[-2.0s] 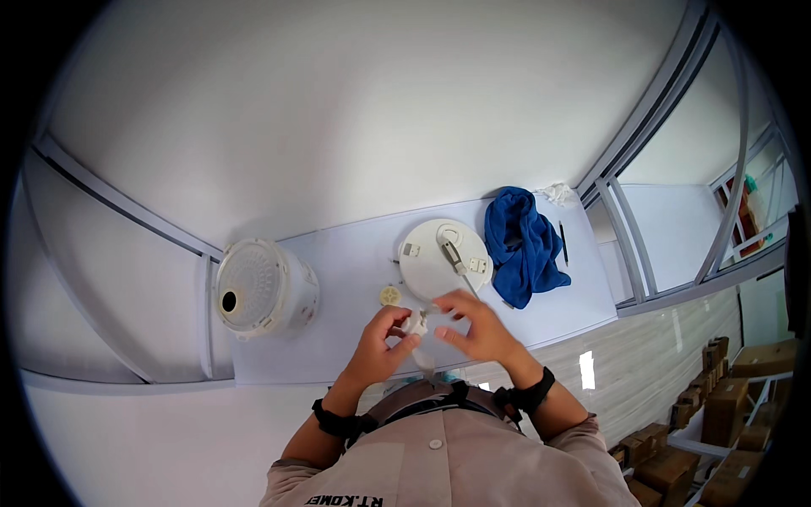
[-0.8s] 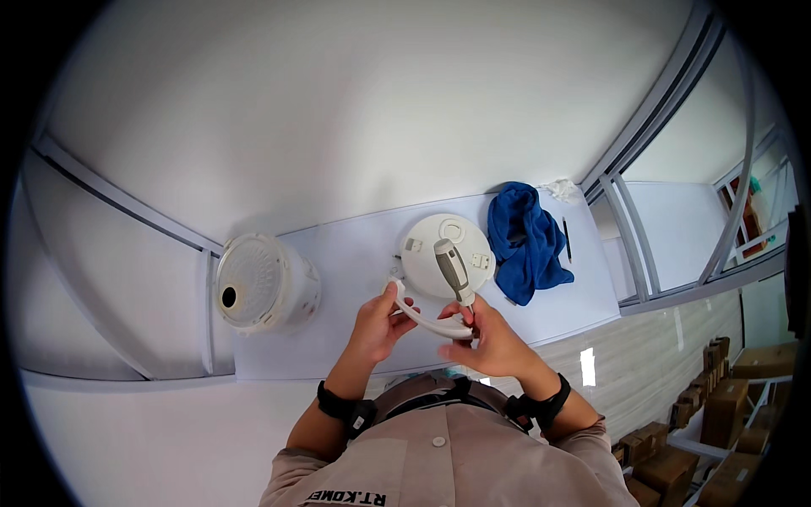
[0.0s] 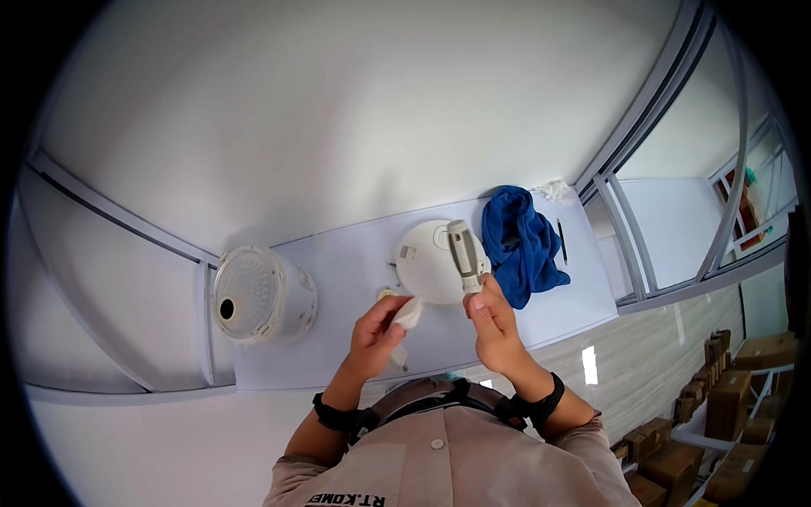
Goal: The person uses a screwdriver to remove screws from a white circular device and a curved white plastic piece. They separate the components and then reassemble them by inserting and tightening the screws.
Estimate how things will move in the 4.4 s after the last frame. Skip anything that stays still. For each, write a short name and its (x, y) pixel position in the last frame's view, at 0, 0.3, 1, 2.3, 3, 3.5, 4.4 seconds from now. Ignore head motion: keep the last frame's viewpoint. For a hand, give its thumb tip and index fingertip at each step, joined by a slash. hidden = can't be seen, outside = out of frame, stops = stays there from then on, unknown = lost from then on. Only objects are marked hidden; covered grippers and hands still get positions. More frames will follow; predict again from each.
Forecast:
curved white plastic handle: (400, 330) (397, 336) (405, 340) (413, 352) (414, 342) (424, 360) (424, 356)
gray-handled screwdriver: (470, 281) (495, 292) (495, 337) (486, 339) (490, 344) (501, 330) (495, 341)
left hand: (407, 328)/(408, 302) (392, 330)/(407, 312) (402, 332)/(416, 317) (428, 367)/(428, 348) (428, 356)/(426, 334) (439, 381)/(440, 357) (440, 374)/(439, 352)
right hand: (476, 298)/(458, 299) (474, 318)/(459, 309) (448, 336)/(461, 320) (472, 348)/(461, 352) (475, 351)/(459, 346) (487, 343)/(475, 352) (476, 356)/(474, 359)

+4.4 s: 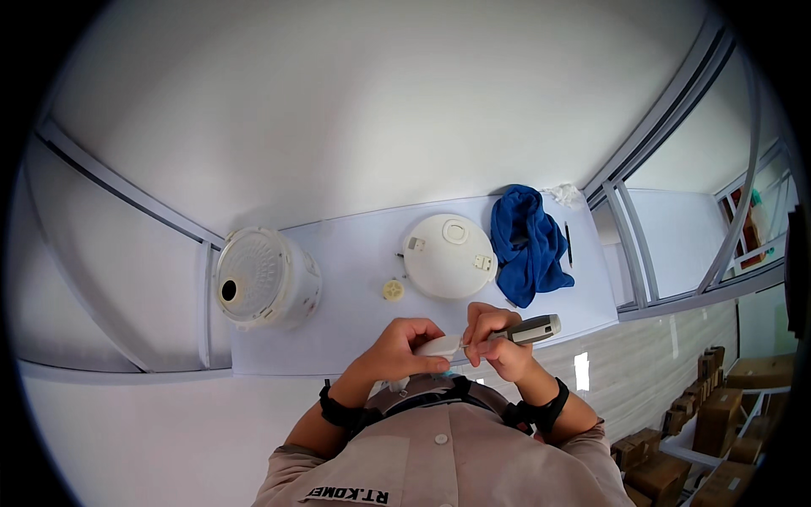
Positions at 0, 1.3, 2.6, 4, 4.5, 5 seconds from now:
curved white plastic handle: (428, 349) (419, 332) (432, 337) (418, 333) stops
gray-handled screwdriver: (507, 336) (526, 359) (493, 354) (477, 362) (475, 314) (464, 300)
left hand: (445, 367)/(443, 345) (439, 341)/(439, 320) (450, 341)/(443, 339) (432, 330)/(434, 332) (441, 335)/(440, 339) (438, 335)/(439, 337)
right hand: (483, 350)/(480, 354) (500, 362)/(499, 358) (473, 350)/(474, 354) (451, 356)/(461, 357) (452, 323)/(464, 329) (442, 309)/(455, 319)

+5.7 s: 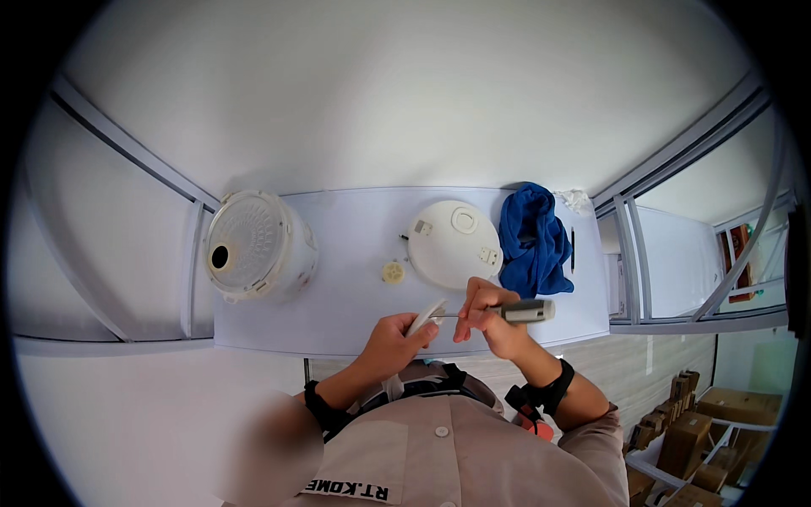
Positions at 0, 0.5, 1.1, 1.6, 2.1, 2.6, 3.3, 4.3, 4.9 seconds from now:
curved white plastic handle: (417, 326) (419, 328) (426, 331) (426, 333) (429, 335) (428, 335) (433, 341) (413, 334) (395, 301)
gray-handled screwdriver: (499, 312) (495, 307) (496, 289) (488, 312) (502, 303) (498, 307) (503, 339) (465, 354) (487, 313)
left hand: (434, 327)/(432, 336) (440, 329)/(433, 340) (446, 335)/(439, 344) (447, 337)/(439, 342) (451, 341)/(446, 337) (449, 342)/(446, 339) (448, 356)/(454, 329) (434, 341)/(430, 325) (409, 301)/(402, 285)
right hand: (472, 317)/(478, 327) (471, 316)/(473, 326) (474, 299)/(472, 313) (461, 318)/(461, 332) (477, 299)/(466, 298) (505, 284)/(514, 283) (506, 349)/(507, 339) (468, 368)/(469, 348) (497, 329)/(492, 307)

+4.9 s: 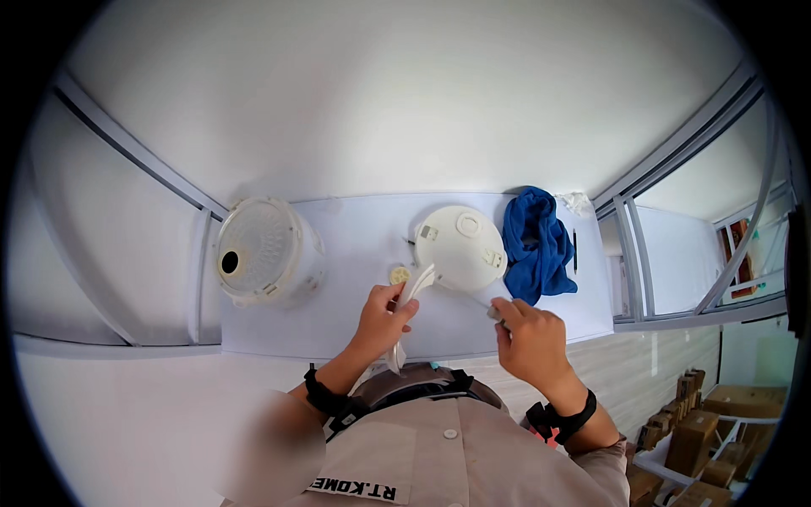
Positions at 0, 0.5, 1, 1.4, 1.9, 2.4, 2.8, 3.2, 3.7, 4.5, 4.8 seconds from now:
curved white plastic handle: (403, 304) (415, 307) (412, 307) (433, 321) (428, 336) (427, 343) (427, 347) (427, 313) (419, 278) (384, 277) (365, 278)
gray-handled screwdriver: (494, 313) (453, 303) (447, 296) (419, 279) (419, 279) (419, 279) (419, 279) (419, 279) (429, 288) (442, 299) (435, 290)
left hand: (417, 304)/(410, 289) (417, 305)/(413, 281) (417, 309)/(411, 289) (432, 318)/(432, 304) (429, 332)/(432, 321) (427, 337)/(430, 325) (427, 339)/(427, 322) (427, 346)/(430, 317) (435, 338)/(424, 289) (408, 316)/(402, 291) (393, 316)/(387, 293)
right hand: (504, 328)/(499, 306) (455, 316)/(457, 298) (447, 305)/(453, 292) (434, 305)/(431, 287) (433, 317)/(431, 311) (434, 321)/(432, 316) (435, 316)/(433, 313) (441, 309)/(440, 296) (434, 338)/(429, 318) (443, 319)/(441, 300) (441, 309)/(436, 290)

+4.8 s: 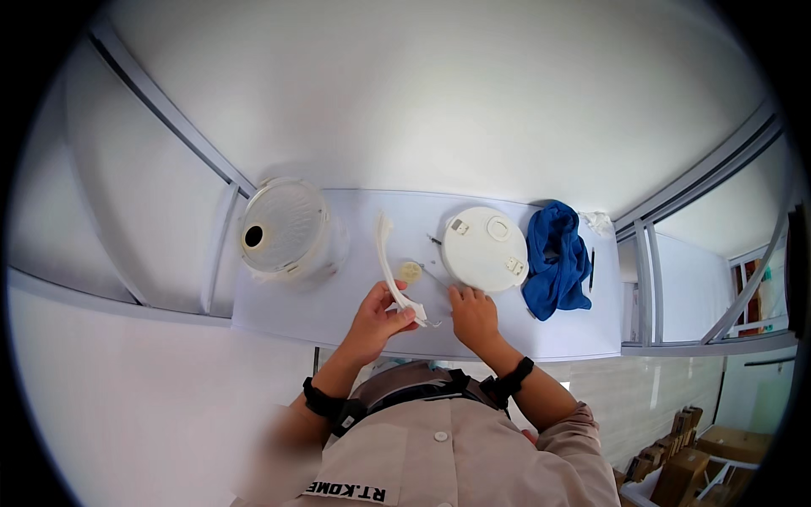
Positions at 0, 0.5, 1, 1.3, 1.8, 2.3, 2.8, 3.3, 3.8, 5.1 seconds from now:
curved white plastic handle: (387, 269) (365, 266) (390, 265) (396, 265) (397, 266) (408, 270) (416, 281) (405, 275) (415, 281) (407, 264)
gray-handled screwdriver: (451, 292) (499, 293) (486, 338) (491, 333) (487, 337) (481, 349) (484, 358) (481, 364) (488, 357) (490, 356)
left hand: (409, 310)/(406, 286) (395, 286)/(393, 278) (419, 292)/(415, 279) (421, 292)/(417, 280) (425, 298)/(419, 285) (398, 277)/(411, 307) (412, 291)/(416, 321) (422, 331)/(419, 315) (422, 316)/(420, 315) (437, 297)/(430, 298)
right hand: (456, 311)/(453, 291) (499, 310)/(496, 283) (495, 346)/(485, 330) (500, 341)/(489, 325) (495, 348)/(483, 334) (489, 358)/(474, 341) (491, 365)/(478, 350) (485, 372)/(476, 358) (496, 365)/(482, 352) (497, 366)/(486, 349)

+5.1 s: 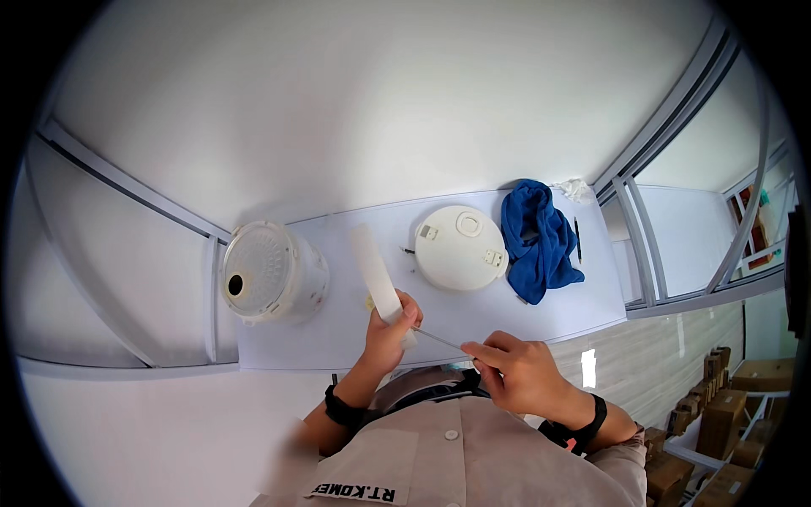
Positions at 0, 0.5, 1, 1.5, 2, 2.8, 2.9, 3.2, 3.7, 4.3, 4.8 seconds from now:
curved white plastic handle: (378, 281) (386, 278) (391, 279) (422, 276) (426, 285) (405, 286) (401, 283) (397, 280) (401, 279) (403, 275) (407, 283)
gray-handled screwdriver: (474, 356) (483, 323) (474, 308) (451, 310) (447, 318) (454, 314) (459, 317) (459, 327) (464, 340) (458, 329) (499, 308)
left hand: (413, 308)/(407, 310) (401, 289)/(399, 278) (397, 302)/(397, 286) (437, 330)/(424, 286) (436, 337)/(424, 293) (413, 318)/(414, 290) (410, 315)/(411, 287) (416, 315)/(409, 284) (419, 325)/(419, 290) (427, 315)/(419, 293) (425, 318)/(409, 292)
right hand: (483, 364)/(468, 350) (488, 334)/(480, 313) (468, 318)/(468, 303) (438, 321)/(445, 306) (434, 329)/(429, 314) (434, 326)/(434, 307) (435, 329)/(438, 307) (444, 330)/(450, 319) (447, 339)/(453, 334) (441, 333)/(452, 328) (482, 314)/(489, 318)

